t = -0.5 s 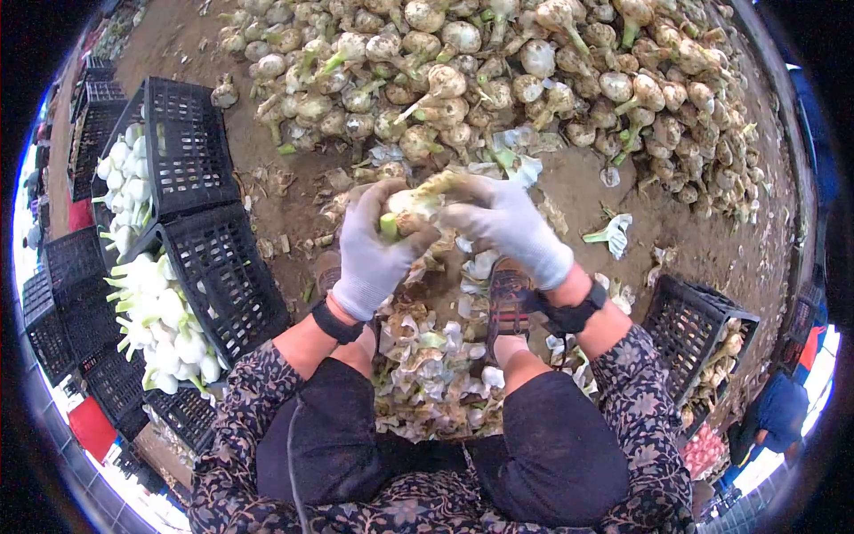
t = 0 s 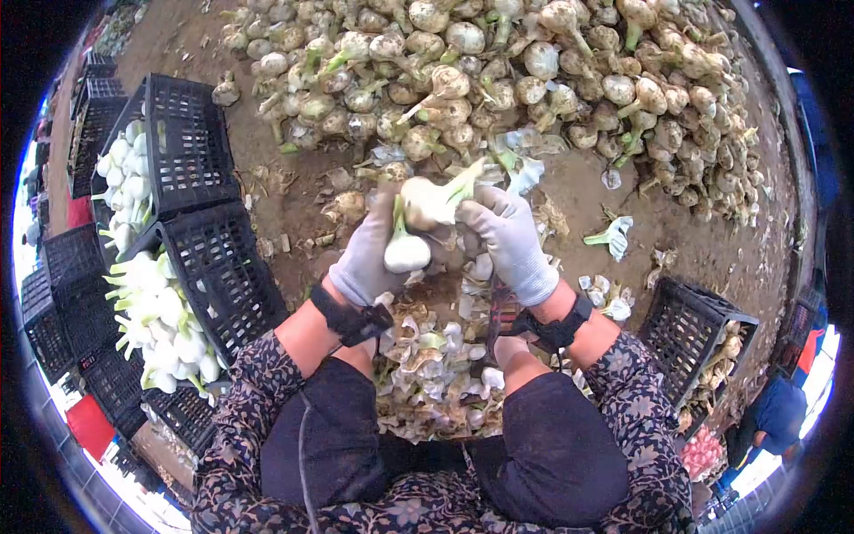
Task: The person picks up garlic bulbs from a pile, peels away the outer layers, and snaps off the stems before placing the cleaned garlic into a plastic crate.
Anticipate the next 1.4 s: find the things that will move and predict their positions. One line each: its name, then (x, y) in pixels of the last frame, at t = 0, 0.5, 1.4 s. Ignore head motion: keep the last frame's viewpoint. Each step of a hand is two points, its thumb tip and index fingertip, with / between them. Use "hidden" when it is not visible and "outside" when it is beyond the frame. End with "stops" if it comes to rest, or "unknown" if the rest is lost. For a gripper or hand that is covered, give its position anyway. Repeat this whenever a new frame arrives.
large garlic bulb with green stem: (424, 203) (449, 232) (426, 230)
small white garlic bulb: (407, 252) (413, 272) (412, 272)
greenish strip of garlic skin: (463, 183) (492, 168) hidden
left hand: (390, 186)/(433, 195) (428, 226)/(447, 212) (425, 229)/(429, 202)
right hand: (462, 208)/(453, 210) (501, 187)/(497, 178) (469, 213)/(466, 212)

